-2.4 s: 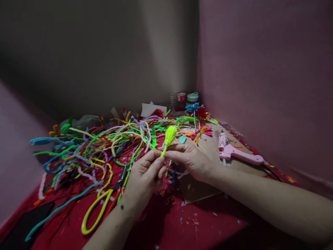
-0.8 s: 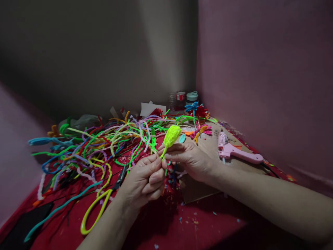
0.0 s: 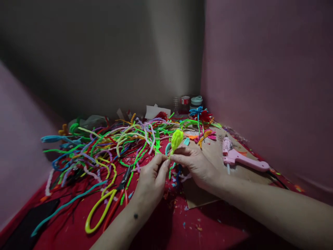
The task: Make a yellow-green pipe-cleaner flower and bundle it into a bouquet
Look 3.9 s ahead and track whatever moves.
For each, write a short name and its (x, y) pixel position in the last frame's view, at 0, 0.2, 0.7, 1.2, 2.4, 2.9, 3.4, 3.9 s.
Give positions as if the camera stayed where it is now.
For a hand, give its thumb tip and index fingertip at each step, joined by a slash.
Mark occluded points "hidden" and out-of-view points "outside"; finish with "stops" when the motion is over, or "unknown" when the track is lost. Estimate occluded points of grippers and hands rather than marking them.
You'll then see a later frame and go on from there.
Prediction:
left hand: (171, 163)/(173, 169) (173, 163)/(172, 171) (173, 164)/(173, 171) (169, 167)/(172, 175) (170, 161)/(171, 168) (168, 161)/(167, 170) (169, 165)/(170, 172) (171, 170)/(170, 168)
right hand: (169, 158)/(172, 162) (169, 159)/(173, 161) (168, 160)/(172, 162) (168, 162)/(166, 159) (168, 159)/(166, 158) (169, 159)/(165, 160) (170, 163)/(167, 163) (171, 158)/(167, 162)

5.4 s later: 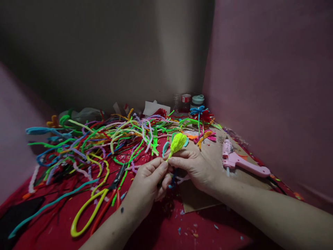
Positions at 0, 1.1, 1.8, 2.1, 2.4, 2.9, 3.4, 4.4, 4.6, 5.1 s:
yellow-green pipe-cleaner flower: (176, 144) (175, 141) (173, 142) (173, 142) (173, 142) (172, 142) (172, 144) (164, 156) (163, 161) (160, 173)
left hand: (171, 162)/(172, 171) (171, 163)/(169, 173) (170, 163)/(175, 174) (170, 164)/(176, 171) (173, 165)/(177, 168) (174, 165)/(176, 176) (162, 157)/(162, 169) (158, 156)/(154, 161) (151, 153)/(147, 166) (154, 159)/(162, 156)
right hand: (168, 161)/(165, 161) (167, 159)/(163, 160) (169, 162)/(170, 165) (169, 161)/(173, 168) (169, 162)/(173, 168) (169, 161)/(171, 167) (172, 165)/(169, 165) (169, 180)/(175, 181) (171, 185)/(174, 186) (170, 200)/(170, 198)

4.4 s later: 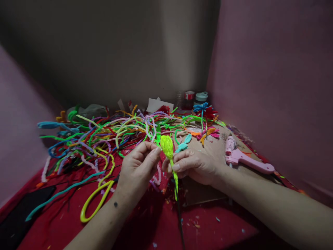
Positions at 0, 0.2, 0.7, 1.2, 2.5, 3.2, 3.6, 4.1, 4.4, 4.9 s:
yellow-green pipe-cleaner flower: (168, 149) (167, 154) (164, 164) (163, 166) (169, 169) (167, 171) (165, 170) (164, 170) (162, 170) (161, 167)
left hand: (162, 149)/(158, 154) (155, 146)/(152, 158) (158, 150)/(165, 149) (161, 151)/(163, 154) (166, 152)/(164, 159) (164, 155)/(162, 160) (162, 156)/(163, 160) (162, 158)/(161, 163) (160, 158)/(158, 162) (157, 155)/(157, 156)
right hand: (173, 172)/(178, 174) (174, 176)/(177, 178) (174, 190)/(173, 189) (172, 192)/(170, 191) (186, 181)/(182, 191) (182, 186)/(178, 194) (177, 191)/(177, 190) (174, 189)/(179, 192) (171, 189)/(176, 191) (170, 188)/(176, 189)

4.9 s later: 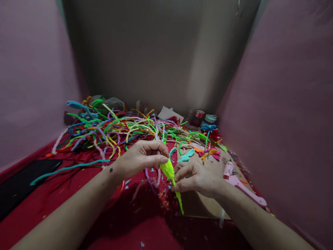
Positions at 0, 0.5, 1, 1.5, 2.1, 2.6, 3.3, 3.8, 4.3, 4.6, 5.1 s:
yellow-green pipe-cleaner flower: (169, 170) (189, 142) (188, 146) (187, 144) (191, 147) (190, 147) (193, 150) (190, 145) stops
left hand: (169, 158)/(167, 160) (174, 152)/(171, 153) (175, 166)/(177, 168) (180, 160)/(179, 166) (180, 163)/(181, 168) (182, 161)/(178, 170) (179, 169)/(183, 171) (184, 163)/(180, 172) (183, 165)/(183, 174) (182, 170)/(184, 165) (183, 163)/(179, 171)
right hand: (172, 191)/(177, 194) (182, 157)/(184, 162) (179, 155)/(178, 162) (179, 158)/(173, 157) (181, 160)/(181, 156) (180, 162)/(179, 159) (181, 160)/(179, 158) (181, 161)/(178, 161) (183, 163)/(182, 165) (184, 160)/(183, 160) (182, 160)/(177, 159)

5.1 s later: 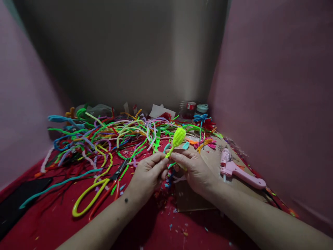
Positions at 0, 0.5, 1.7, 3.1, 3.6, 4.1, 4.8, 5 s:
yellow-green pipe-cleaner flower: (177, 139) (177, 140) (179, 142) (167, 164) (168, 181) (194, 131) (190, 137) (186, 134)
left hand: (172, 160)/(170, 168) (168, 161)/(170, 167) (170, 164)/(175, 173) (157, 160)/(159, 147) (160, 198)/(189, 190) (180, 151)/(180, 146) (174, 155)/(176, 159) (179, 155)/(175, 163)
right hand: (170, 156)/(166, 156) (170, 157)/(168, 163) (172, 156)/(174, 165) (176, 157)/(173, 156) (177, 166)/(170, 164) (182, 142)/(179, 141) (181, 145)/(177, 148) (176, 149)/(175, 151)

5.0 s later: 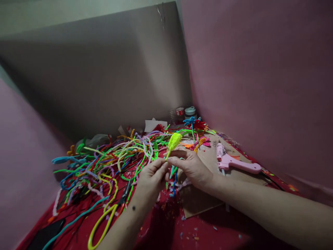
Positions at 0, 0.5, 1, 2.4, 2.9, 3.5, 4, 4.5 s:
yellow-green pipe-cleaner flower: (173, 143) (169, 147) (173, 150) (169, 148) (169, 147) (171, 148) (171, 146) (173, 145)
left hand: (172, 164)/(171, 172) (166, 168)/(168, 175) (163, 173)/(168, 167) (166, 170)/(168, 174) (164, 166)/(167, 173) (169, 173)/(171, 174) (168, 168)/(168, 176) (163, 164)/(168, 166)
right hand: (167, 159)/(167, 161) (164, 165)/(162, 165) (164, 165)/(165, 168) (163, 168)/(160, 169) (164, 166)/(159, 165) (165, 164)/(165, 167) (165, 165)/(167, 166) (166, 159)/(165, 165)

